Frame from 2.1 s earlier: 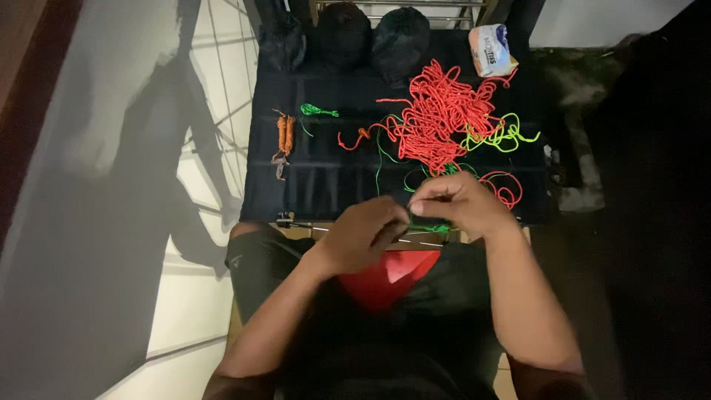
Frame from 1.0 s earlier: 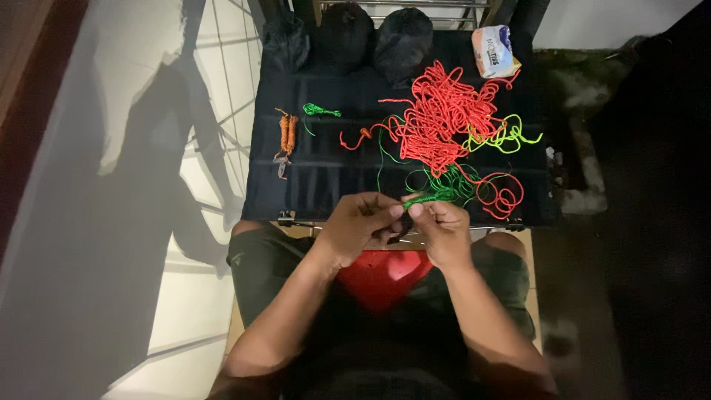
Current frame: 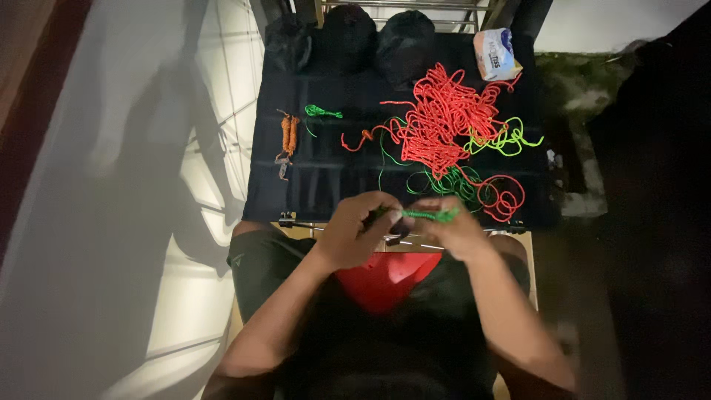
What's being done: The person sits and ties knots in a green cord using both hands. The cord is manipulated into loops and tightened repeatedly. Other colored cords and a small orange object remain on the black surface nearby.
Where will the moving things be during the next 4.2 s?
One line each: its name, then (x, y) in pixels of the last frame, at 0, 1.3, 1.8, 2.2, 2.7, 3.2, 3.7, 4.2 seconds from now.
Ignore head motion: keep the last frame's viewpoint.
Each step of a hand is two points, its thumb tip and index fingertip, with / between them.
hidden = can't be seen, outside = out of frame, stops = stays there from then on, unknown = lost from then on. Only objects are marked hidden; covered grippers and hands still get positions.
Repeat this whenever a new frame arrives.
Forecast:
green wrapped cord bundle: (420, 214) (422, 226) (403, 215) (414, 205) (427, 237) (414, 206) (424, 204) (427, 210)
left hand: (393, 214)/(402, 208) (397, 223)/(411, 221) (389, 217)/(396, 210) (391, 208)/(396, 204) (399, 227)/(408, 225) (393, 211)/(399, 207) (406, 216)/(405, 215) (407, 221)/(407, 220)
right hand: (402, 220)/(402, 216) (406, 210)/(406, 209) (415, 220)/(406, 217) (400, 229)/(397, 227) (411, 206)/(407, 204) (395, 230)/(391, 199) (412, 210)/(410, 203) (408, 215)/(407, 210)

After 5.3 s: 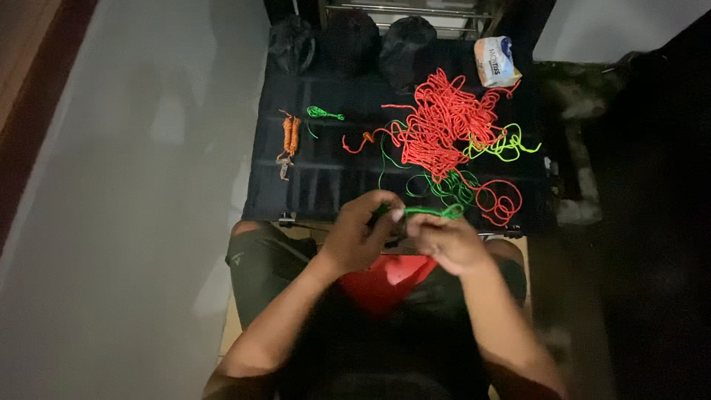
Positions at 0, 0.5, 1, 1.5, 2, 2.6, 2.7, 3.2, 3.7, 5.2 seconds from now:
green wrapped cord bundle: (422, 211) (446, 247) (429, 205) (432, 211) (413, 213) (413, 205) (409, 214) (421, 200) (420, 201) (424, 192)
left hand: (396, 212)/(403, 208) (418, 237)/(429, 234) (405, 219)/(405, 214) (408, 220)/(412, 222) (397, 214)/(401, 214) (391, 211)/(395, 207) (393, 212)/(399, 213) (397, 204)/(402, 205) (399, 201)/(407, 213) (399, 194)/(404, 191)
right hand: (414, 233)/(415, 227) (436, 225)/(429, 219) (416, 213)/(412, 205) (417, 216)/(414, 211) (423, 226)/(415, 223) (406, 237)/(401, 234) (416, 229)/(410, 228) (408, 210)/(400, 193) (407, 204)/(403, 200) (409, 217)/(409, 219)

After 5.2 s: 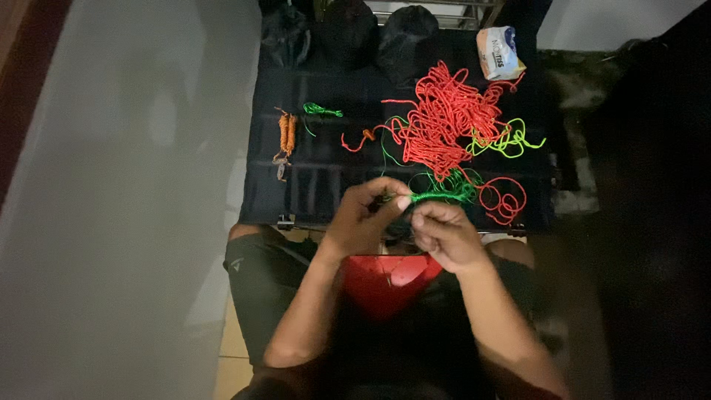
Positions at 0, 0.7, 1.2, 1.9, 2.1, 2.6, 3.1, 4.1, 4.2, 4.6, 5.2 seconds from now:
green wrapped cord bundle: (430, 196) (421, 205) (426, 205) (428, 201) (423, 200) (439, 209) (445, 197) (449, 202) (446, 203) (444, 201) (440, 201)
left hand: (405, 200)/(410, 197) (401, 203)/(409, 202) (402, 210)/(405, 208) (405, 206)/(412, 205) (407, 207)/(413, 202) (411, 215)/(416, 209) (422, 216)/(424, 207) (425, 212)/(424, 217) (430, 209)/(430, 216) (424, 209)/(421, 214) (416, 215)/(419, 211)
right hand: (413, 220)/(413, 222) (420, 232)/(417, 232) (423, 246)/(438, 262) (417, 223)/(414, 222) (415, 230)/(412, 221) (425, 218)/(417, 201) (431, 209)/(428, 198) (437, 204)/(432, 198) (432, 205)/(431, 196) (429, 206)/(424, 200) (431, 211)/(428, 210)

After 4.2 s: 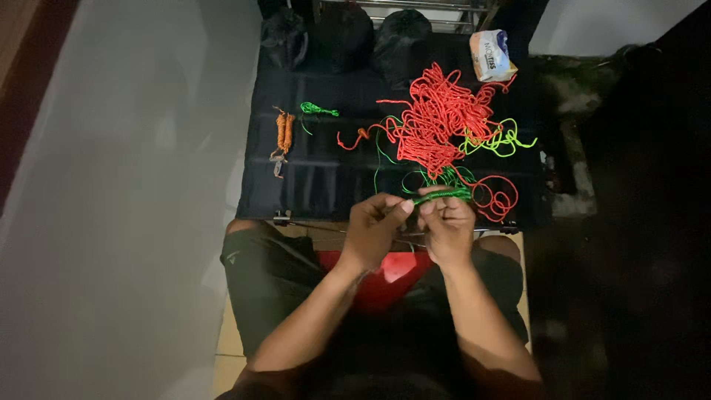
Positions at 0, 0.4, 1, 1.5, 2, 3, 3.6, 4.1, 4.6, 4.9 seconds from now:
green wrapped cord bundle: (435, 196) (434, 195) (431, 195) (413, 211) (419, 199) (432, 192) (440, 198) (419, 197) (433, 222) (418, 203)
left hand: (420, 201)/(420, 208) (414, 201)/(412, 206) (407, 208)/(410, 204) (406, 214)/(408, 208) (395, 205)/(401, 204) (413, 211)/(414, 210) (413, 214)/(415, 213) (398, 205)/(401, 202) (409, 219)/(416, 219) (396, 210)/(402, 206)
right hand: (422, 198)/(422, 190) (419, 199)/(416, 193) (423, 205)/(419, 204) (426, 210)/(416, 208) (411, 226)/(411, 223) (416, 203)/(413, 196) (422, 207)/(420, 199) (414, 225)/(411, 219) (412, 220)/(417, 217) (415, 236)/(410, 231)

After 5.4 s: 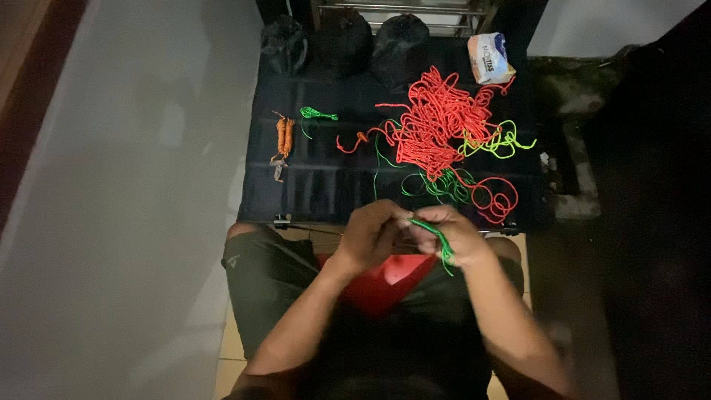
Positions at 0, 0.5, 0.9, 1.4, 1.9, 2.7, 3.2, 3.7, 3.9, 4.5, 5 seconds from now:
green wrapped cord bundle: (431, 229) (417, 218) (436, 222) (435, 203) (438, 201) (428, 198) (413, 218) (416, 201) (413, 210) (420, 206) (412, 219)
left hand: (401, 218)/(408, 223) (407, 223)/(415, 214) (403, 217)/(407, 214) (405, 207)/(412, 203) (407, 208)/(406, 204) (407, 209)/(405, 201) (400, 222)/(407, 214) (392, 213)/(394, 207) (393, 212)/(401, 207) (394, 210)/(396, 206) (397, 223)/(409, 221)
right hand: (415, 230)/(419, 231) (420, 235)/(411, 232) (418, 219)/(422, 220) (412, 211)/(408, 197) (420, 204)/(415, 200) (412, 215)/(410, 207) (418, 210)/(411, 208) (400, 239)/(399, 238) (413, 243)/(409, 242) (405, 230)/(408, 228) (415, 208)/(414, 206)

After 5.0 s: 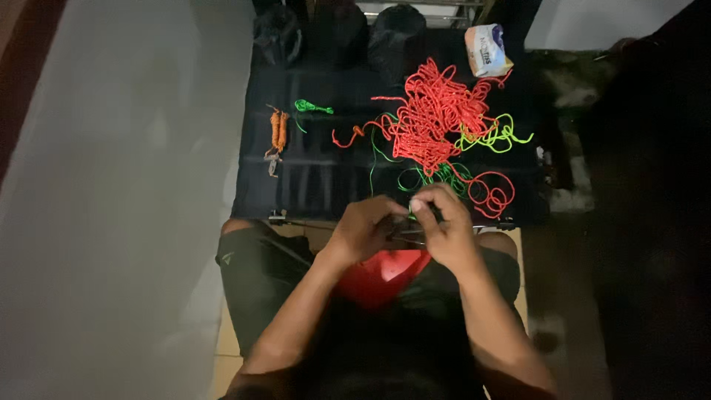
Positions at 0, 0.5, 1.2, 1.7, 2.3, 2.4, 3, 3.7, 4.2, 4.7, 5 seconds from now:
green wrapped cord bundle: (411, 214) (407, 206) (405, 207) (401, 220) (402, 227) (400, 228) (408, 211) (411, 202) stops
left hand: (396, 219)/(409, 217) (421, 221)/(397, 177) (400, 203)/(399, 183) (401, 201)/(396, 187) (415, 212)/(411, 202) (413, 209)/(411, 201) (415, 210)/(412, 206) (408, 203)/(412, 211) (403, 200)/(409, 217) (404, 203)/(408, 214) (406, 205)/(410, 215)
right hand: (414, 203)/(413, 202) (424, 193)/(424, 194) (420, 204)/(422, 204) (417, 204)/(418, 206) (416, 211)/(423, 212) (410, 211)/(416, 212) (411, 213)/(415, 213) (420, 204)/(422, 205) (426, 207)/(439, 187) (416, 210)/(435, 191) (421, 206)/(429, 196)

